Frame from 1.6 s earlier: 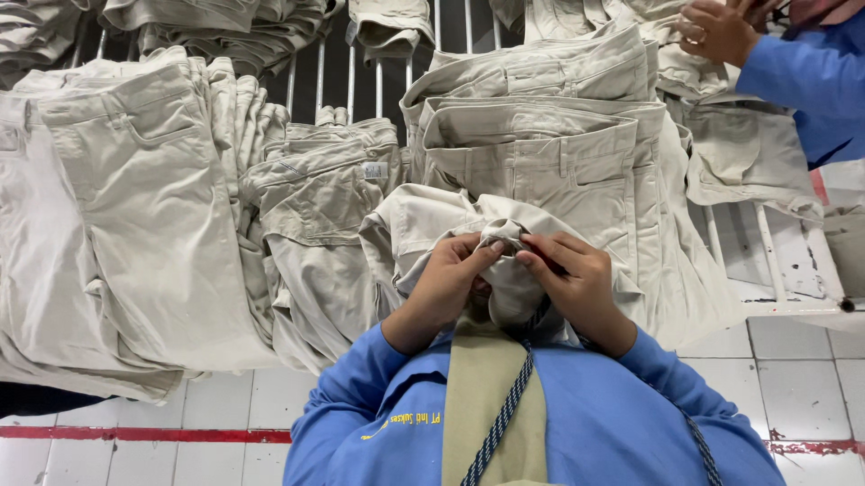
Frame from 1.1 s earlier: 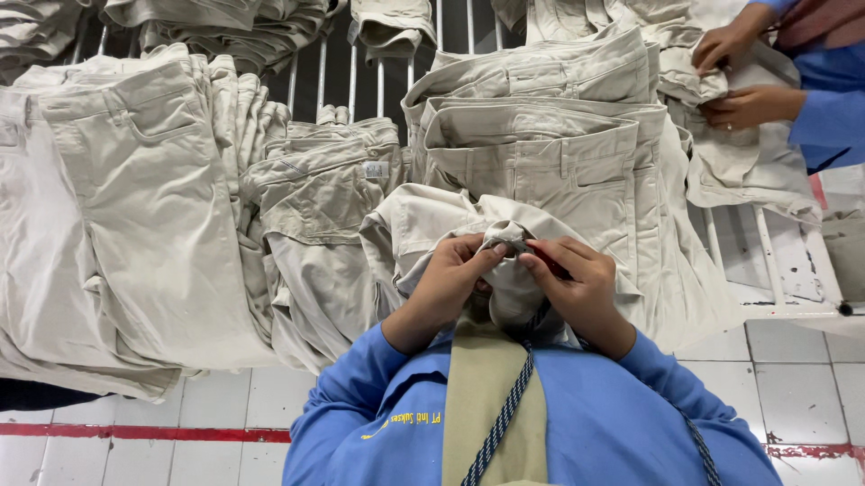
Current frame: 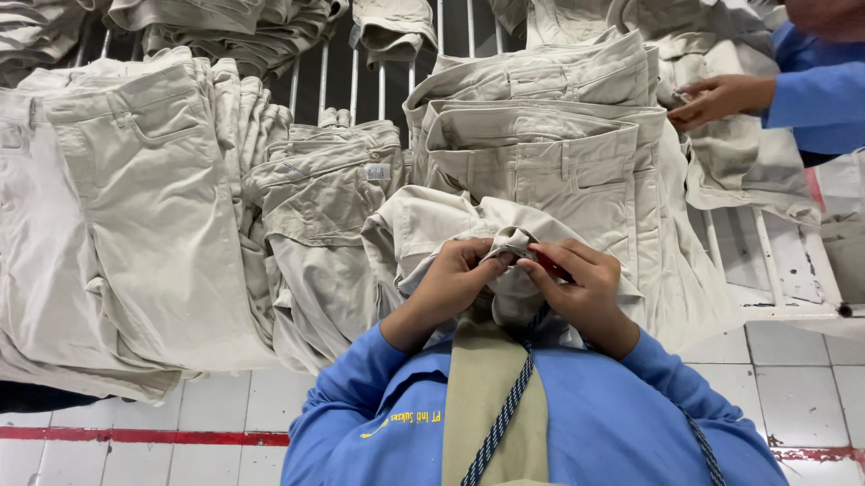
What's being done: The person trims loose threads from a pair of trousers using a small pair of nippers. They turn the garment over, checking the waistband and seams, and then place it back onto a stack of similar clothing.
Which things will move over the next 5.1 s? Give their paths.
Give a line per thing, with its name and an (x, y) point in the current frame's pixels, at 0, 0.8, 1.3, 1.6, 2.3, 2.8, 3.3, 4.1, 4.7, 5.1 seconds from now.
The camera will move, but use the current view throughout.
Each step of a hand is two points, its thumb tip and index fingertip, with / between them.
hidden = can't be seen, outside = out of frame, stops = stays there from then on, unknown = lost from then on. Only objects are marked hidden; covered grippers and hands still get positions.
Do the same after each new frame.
red-handled thread nippers: (543, 259) (559, 242) (544, 236) (557, 232) (551, 276) (551, 270) (550, 272) (575, 234) (602, 252) (598, 230)
left hand: (515, 254)/(521, 253) (502, 248)/(465, 199) (491, 233)/(482, 204) (498, 270)/(515, 261) (516, 277)/(514, 263) (515, 268)/(514, 257) (517, 272)/(515, 262) (465, 242)/(468, 185) (518, 257)/(517, 261) (533, 289)/(527, 286)
right hand: (522, 256)/(530, 244) (534, 241)/(534, 236) (524, 234)/(526, 247) (535, 240)/(542, 249) (509, 270)/(513, 260) (529, 276)/(538, 254) (529, 270)/(537, 258) (544, 245)/(555, 252) (548, 256)/(591, 262) (555, 232)/(584, 241)

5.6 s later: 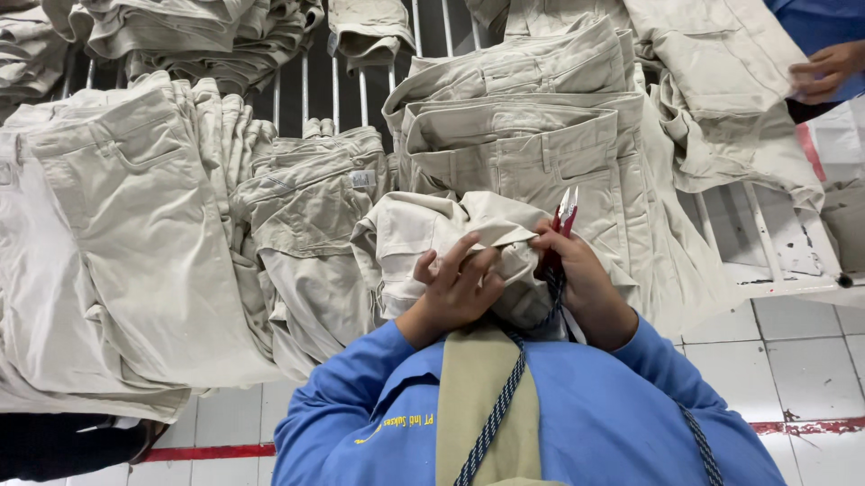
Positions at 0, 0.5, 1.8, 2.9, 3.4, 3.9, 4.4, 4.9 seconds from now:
beige trousers: (497, 257) (499, 254) (450, 259) (476, 258) (478, 261) stops
red-handled thread nippers: (564, 219) (564, 283) (565, 256) (547, 278) (550, 281) (551, 279) (558, 278) (535, 272)
left hand: (502, 274)/(491, 283) (508, 274)/(494, 281) (486, 281)/(491, 280) (492, 288)/(499, 290) (494, 288)/(499, 290) (495, 288)/(500, 291) (495, 288)/(500, 290) (477, 279)/(506, 240)
right hand: (532, 238)/(544, 234) (519, 269)/(531, 249) (522, 249)/(529, 256) (530, 288)/(544, 264) (531, 290)/(544, 268) (529, 287)/(542, 264) (534, 283)/(549, 265) (507, 292)/(513, 266)

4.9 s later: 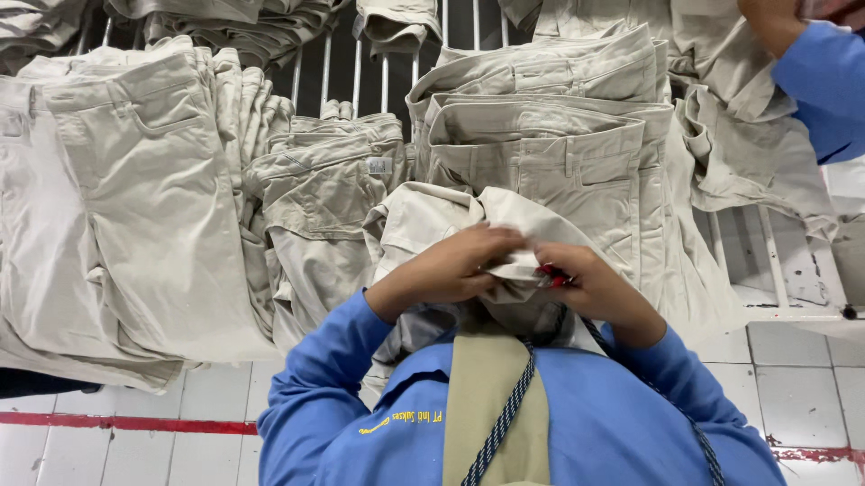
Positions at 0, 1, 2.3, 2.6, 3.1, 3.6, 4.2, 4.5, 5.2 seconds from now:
red-handled thread nippers: (554, 275) (591, 319) (552, 300) (588, 267) (575, 276) (565, 277) (564, 276) (604, 285) (513, 326)
left hand: (496, 277)/(530, 241) (500, 248)/(517, 215) (513, 252)/(524, 249) (517, 252)/(527, 252) (516, 252)/(526, 245) (521, 249)/(527, 244) (528, 249)/(532, 245) (526, 249)/(532, 245) (482, 233)/(496, 229)
right hand: (524, 292)/(533, 267) (553, 302)/(552, 286) (524, 288)/(528, 284) (556, 257)/(554, 260) (545, 282)/(561, 261) (542, 288)/(554, 268) (542, 281)/(552, 269) (571, 333)/(570, 260) (509, 320)/(511, 298)

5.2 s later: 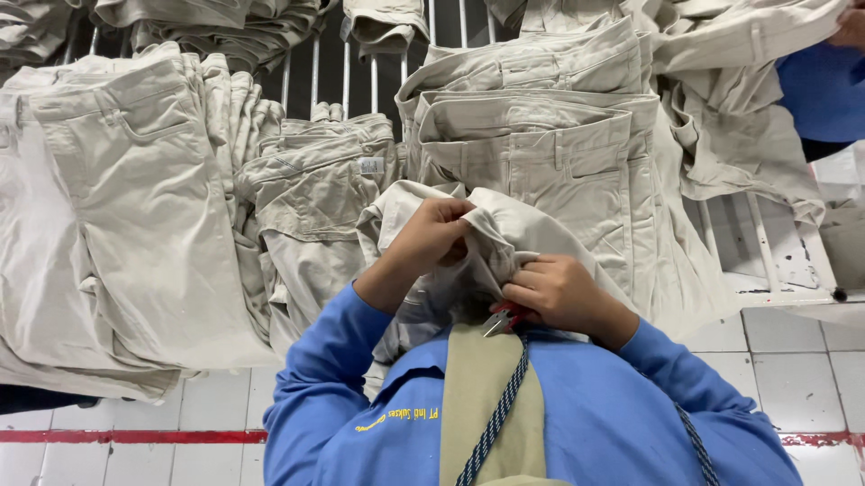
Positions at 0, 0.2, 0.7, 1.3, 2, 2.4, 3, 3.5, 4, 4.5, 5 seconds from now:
beige trousers: (489, 265) (489, 263) (513, 256) (513, 239) (506, 224) (496, 233) (499, 235) (507, 243) stops
red-handled thread nippers: (506, 317) (523, 290) (669, 194) (531, 253) (495, 261) (518, 256) (526, 263) (575, 230) (553, 256) stops
left hand: (473, 228)/(485, 223) (483, 221)/(485, 219) (452, 227)/(460, 208) (483, 205)/(483, 201) (457, 199)/(469, 203) (476, 210)/(484, 211) (502, 230)/(510, 232) (499, 229)/(504, 234) (506, 228)/(506, 235) (513, 227)/(511, 232) (514, 228)/(512, 234)
right hand: (501, 311)/(503, 291) (520, 284)/(531, 274) (653, 189)/(666, 170) (519, 256)/(512, 239) (495, 269)/(490, 253) (503, 250)/(500, 235) (509, 252)/(507, 244) (560, 242)/(553, 207) (530, 260)/(546, 238) (532, 256)/(545, 238) (540, 254)/(554, 237)

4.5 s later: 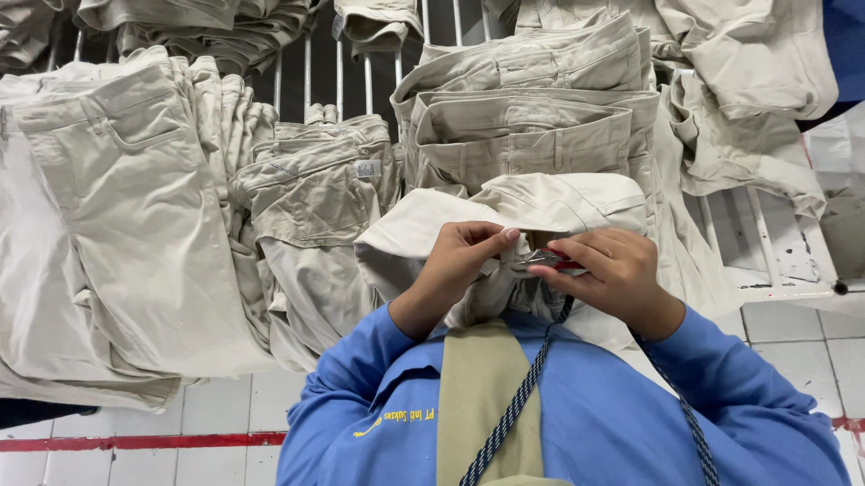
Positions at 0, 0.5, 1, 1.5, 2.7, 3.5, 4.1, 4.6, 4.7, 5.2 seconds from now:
red-handled thread nippers: (551, 259) (555, 257) (552, 263) (551, 281) (559, 261) (547, 261) (544, 292) (549, 288) (553, 288) (552, 299)
left hand: (517, 231)/(515, 235) (518, 232)/(516, 237) (523, 234)/(519, 239) (526, 230)/(524, 238) (494, 220)/(500, 228) (494, 219)/(501, 231) (525, 258)/(513, 193) (539, 245)/(543, 248) (537, 242)/(540, 241) (523, 238)/(520, 239)
right hand: (538, 262)/(551, 243) (546, 259)/(560, 242) (540, 267)/(557, 247) (511, 279)/(519, 239) (533, 255)/(539, 240) (528, 258)/(532, 246) (520, 287)/(530, 281) (522, 282)/(536, 289) (527, 280)/(532, 285) (550, 255)/(548, 261)

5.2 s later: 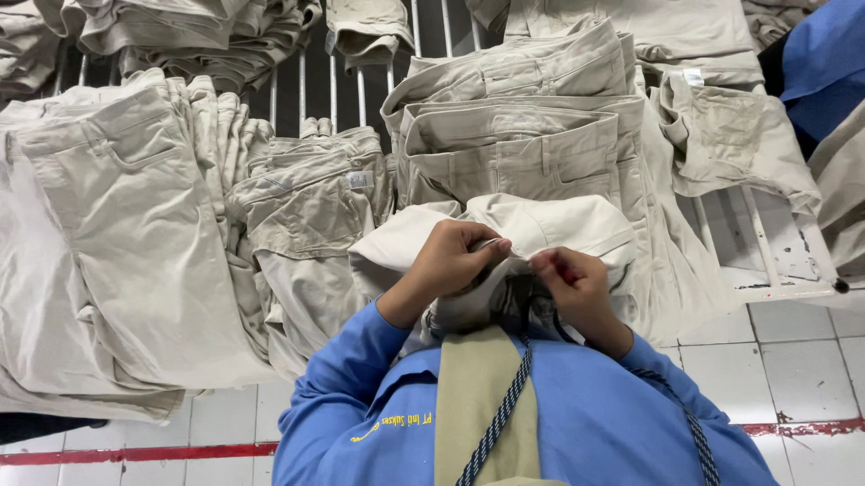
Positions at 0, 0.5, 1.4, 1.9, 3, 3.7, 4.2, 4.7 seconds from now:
beige trousers: (503, 266) (491, 263) (489, 270) (489, 273) (487, 279) (488, 267) (483, 267) (523, 234)
red-handled thread nippers: (539, 304) (538, 316) (536, 277) (541, 275) (549, 277) (653, 234) (621, 260) (637, 247)
left hand: (507, 245)/(505, 246) (501, 272)/(503, 262) (497, 257)/(506, 236) (506, 260)/(509, 214) (523, 267)/(527, 211) (458, 285)/(480, 276) (422, 283)/(398, 284) (340, 179)/(364, 173)
right hand: (535, 260)/(534, 266) (531, 312)/(514, 292) (507, 281)/(504, 254) (519, 272)/(515, 268) (532, 285)/(547, 268) (627, 243)/(623, 219) (605, 261)/(610, 271) (684, 213)/(684, 216)

